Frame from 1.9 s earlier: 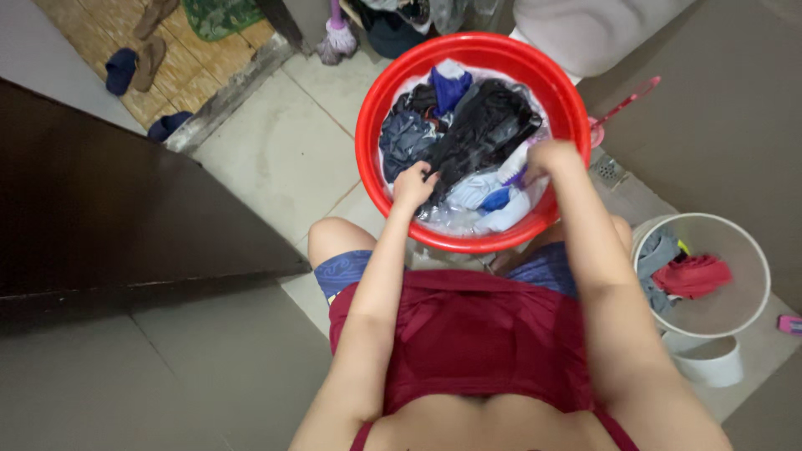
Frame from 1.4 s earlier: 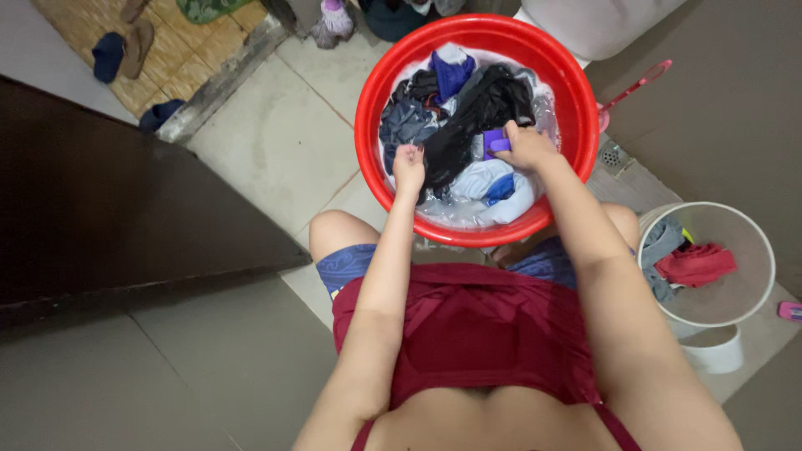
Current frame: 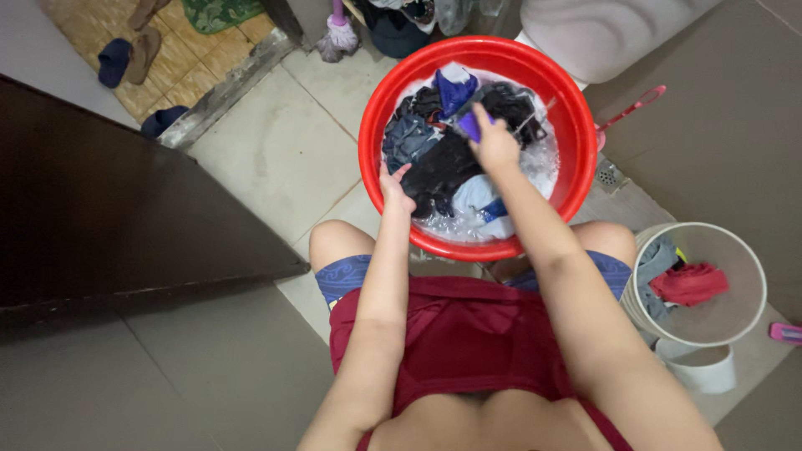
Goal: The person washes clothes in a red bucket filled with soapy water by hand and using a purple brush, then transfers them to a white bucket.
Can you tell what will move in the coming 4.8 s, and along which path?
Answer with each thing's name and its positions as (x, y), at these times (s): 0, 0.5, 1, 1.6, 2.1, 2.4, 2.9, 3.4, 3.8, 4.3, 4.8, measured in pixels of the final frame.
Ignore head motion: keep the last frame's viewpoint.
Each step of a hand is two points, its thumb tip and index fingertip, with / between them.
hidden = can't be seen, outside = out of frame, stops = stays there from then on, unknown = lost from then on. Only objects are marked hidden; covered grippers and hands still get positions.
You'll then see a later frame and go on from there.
black underwear: (451, 163) (438, 179) (481, 135) (464, 115) (481, 144) (478, 150) (439, 143) (462, 134) (452, 157) (447, 154) (436, 166)
purple scrub brush: (476, 129) (446, 145) (552, 134) (548, 185) (548, 185) (548, 185) (548, 185) (548, 185) (538, 160) (518, 143) (484, 145)
left hand: (380, 162)/(409, 164) (384, 161)/(411, 164) (451, 202)/(442, 169) (441, 99)/(447, 64) (445, 159)/(433, 148) (422, 149)/(434, 161) (382, 111)/(425, 102) (343, 112)/(388, 115) (427, 161)/(424, 155) (418, 153)/(408, 145) (397, 160)/(404, 157)
right hand: (471, 141)/(475, 103) (445, 161)/(450, 119) (533, 122)/(570, 92) (487, 134)/(484, 121) (521, 97)/(469, 104) (525, 93)/(520, 89) (497, 156)/(497, 148) (566, 85)/(564, 86) (532, 148)/(555, 134) (502, 151)/(530, 127) (465, 149)/(478, 109)

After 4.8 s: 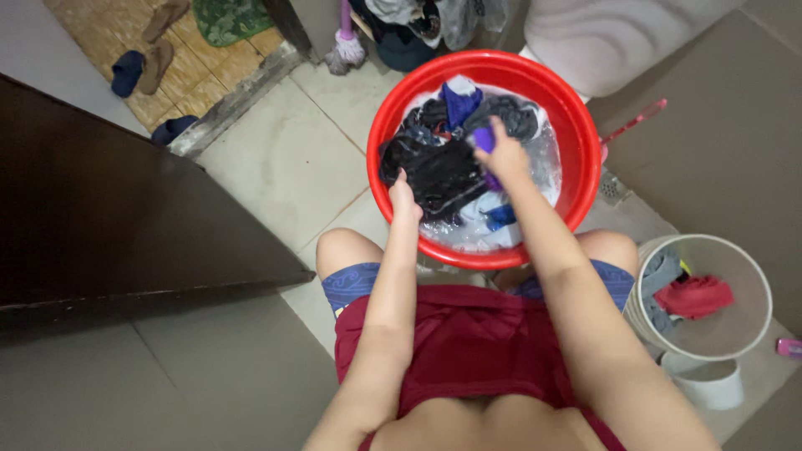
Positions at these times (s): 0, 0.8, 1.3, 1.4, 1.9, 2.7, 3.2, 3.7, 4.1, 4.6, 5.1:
black underwear: (439, 173) (432, 170) (460, 173) (460, 170) (445, 176) (433, 174) (437, 178) (444, 175) (467, 134) (455, 162) (462, 158)
purple scrub brush: (487, 150) (485, 159) (513, 156) (526, 153) (502, 148) (476, 159) (471, 150) (524, 147) (537, 173) (537, 173) (537, 151)
left hand: (400, 166)/(407, 163) (396, 164)/(407, 163) (433, 166)/(418, 156) (451, 180)/(441, 171) (417, 162)/(401, 158) (400, 163)/(397, 166) (401, 162)/(402, 172) (411, 161)/(408, 166) (455, 101)/(470, 113) (422, 182)/(416, 173) (424, 161)/(419, 149)
right hand: (468, 155)/(480, 116) (474, 163)/(489, 129) (500, 156)/(520, 123) (513, 149)/(539, 115) (494, 154)/(515, 111) (461, 158)/(476, 117) (466, 157)/(481, 117) (516, 141)/(545, 107) (487, 154)/(487, 140) (532, 148)/(523, 130) (538, 156)/(555, 145)

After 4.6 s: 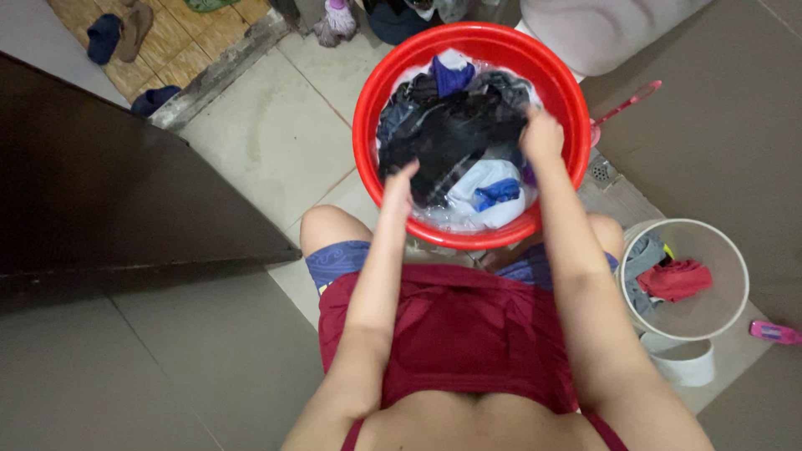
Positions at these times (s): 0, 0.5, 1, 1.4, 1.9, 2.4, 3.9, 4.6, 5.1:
black underwear: (451, 138) (459, 132) (450, 131) (461, 119) (428, 155) (435, 149) (437, 139) (511, 98) (451, 143)
purple scrub brush: (529, 163) (537, 127) (532, 120) (421, 148) (439, 128) (456, 118) (543, 139) stops
left hand: (416, 158)/(411, 149) (418, 136)/(414, 124) (420, 146)/(412, 146) (401, 131)/(429, 140) (387, 133)/(420, 141) (389, 130)/(430, 142) (469, 182)/(463, 160) (530, 63)/(528, 56) (430, 91)/(446, 92)
right hand: (531, 125)/(523, 106) (536, 134)/(555, 122) (513, 138)/(543, 109) (435, 159)/(436, 112) (441, 158)/(441, 112) (460, 136)/(476, 92) (466, 151)/(488, 116) (461, 111)/(466, 101) (449, 122)/(442, 105)

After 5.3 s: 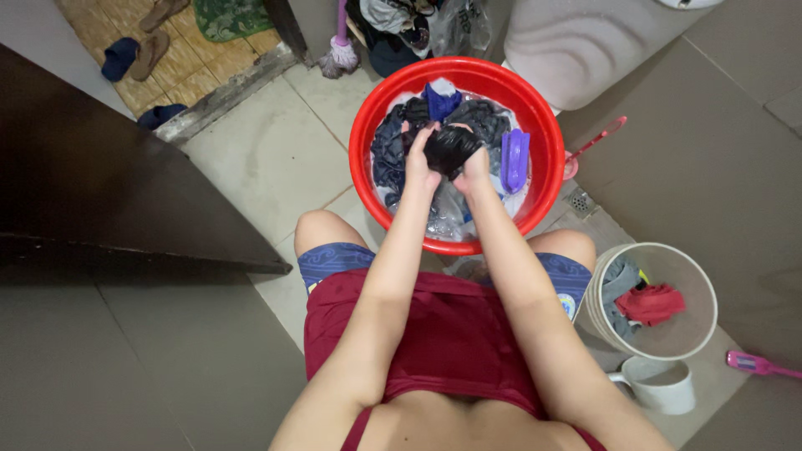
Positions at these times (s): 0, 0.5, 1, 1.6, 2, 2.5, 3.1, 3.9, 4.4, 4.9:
black underwear: (450, 149) (464, 147) (454, 144) (490, 116) (647, 178) (650, 297) stops
gray garment: (484, 124) (484, 124) (484, 124) (484, 124) (484, 124) (484, 124) (495, 121) (476, 140) (493, 105) (463, 160)
left hand: (427, 125)/(424, 115) (430, 115)/(420, 131) (459, 126)/(462, 132) (480, 86)/(479, 86) (617, 176)/(600, 149) (671, 202)/(668, 170) (461, 213)/(463, 206) (447, 160)/(442, 157) (459, 101)/(456, 112) (428, 132)/(427, 132)
right hand: (464, 132)/(454, 128) (503, 141)/(479, 127) (457, 127)/(448, 137) (513, 101)/(495, 108) (679, 162)/(688, 166) (693, 204)/(724, 203) (475, 157)/(485, 124) (464, 151)/(462, 144) (535, 44)/(537, 20) (489, 140)/(502, 130)

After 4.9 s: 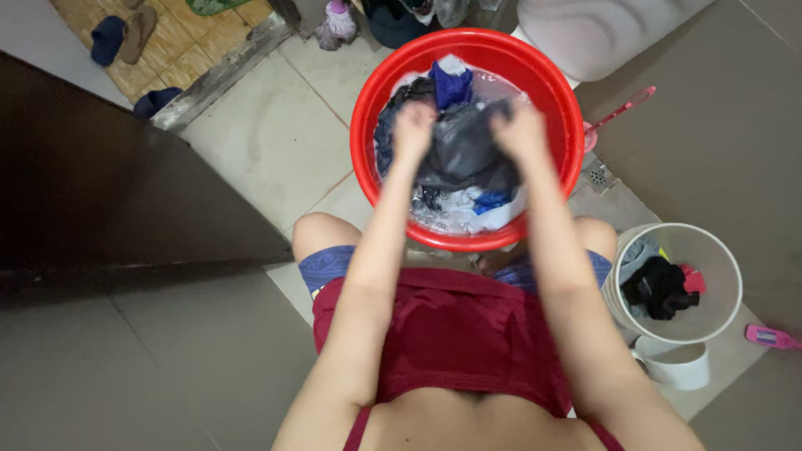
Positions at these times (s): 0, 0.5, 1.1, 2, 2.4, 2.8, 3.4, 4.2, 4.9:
purple scrub brush: (535, 141) (535, 141) (535, 141) (535, 141) (535, 141) (535, 141) (535, 141) (535, 141) (500, 102)
gray garment: (466, 148) (466, 122) (463, 142) (490, 124) (482, 124) (447, 134) (448, 128) (443, 146) (435, 152)
left hand: (430, 112)/(429, 111) (457, 166)/(456, 148) (457, 146)/(458, 117) (467, 95)/(479, 81) (435, 82)/(449, 71) (440, 152)/(421, 139) (446, 157)/(442, 145) (482, 123)/(494, 125) (391, 136)/(384, 133)
right hand: (497, 118)/(510, 107) (460, 153)/(464, 125) (459, 143)/(456, 136) (481, 153)/(499, 109) (559, 81)/(552, 61) (464, 136)/(480, 106) (459, 149)/(467, 124) (500, 89)/(497, 94) (483, 122)/(520, 101)

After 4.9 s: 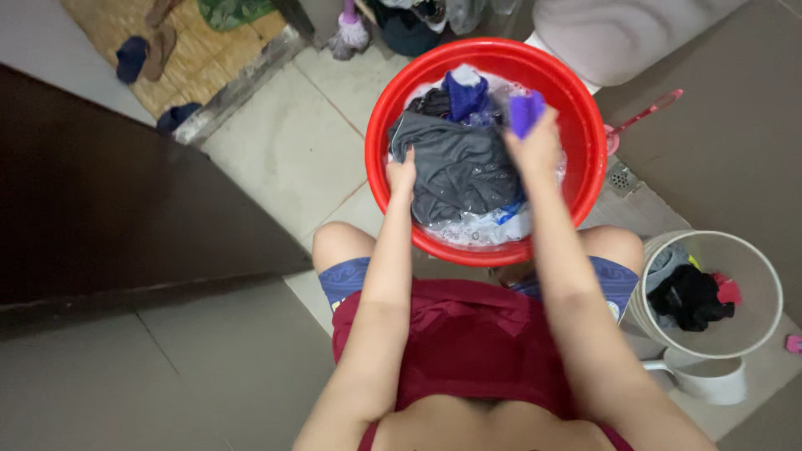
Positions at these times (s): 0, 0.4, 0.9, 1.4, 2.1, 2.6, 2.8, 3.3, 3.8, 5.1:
purple scrub brush: (525, 116) (501, 128) (496, 130) (473, 132) (566, 132) (566, 125) (558, 120) (440, 167) (454, 146) (545, 126)
gray garment: (457, 167) (457, 166) (451, 165) (443, 163) (462, 152) (468, 142) (459, 150) (465, 144) (445, 160) (461, 146)
left hand: (411, 147)/(404, 144) (410, 146)/(411, 152) (409, 147)/(405, 148) (408, 146)/(404, 149) (480, 159)/(475, 132) (461, 171)/(465, 165) (415, 130)/(415, 131) (408, 158)/(414, 152) (397, 160)/(406, 154) (428, 147)/(427, 143)
right hand: (507, 133)/(546, 110) (488, 143)/(512, 99) (491, 145)/(516, 104) (465, 150)/(492, 111) (547, 130)/(599, 105) (544, 134)/(583, 97) (538, 134)/(574, 94) (443, 171)/(450, 130) (451, 167)/(454, 124) (534, 130)/(566, 96)

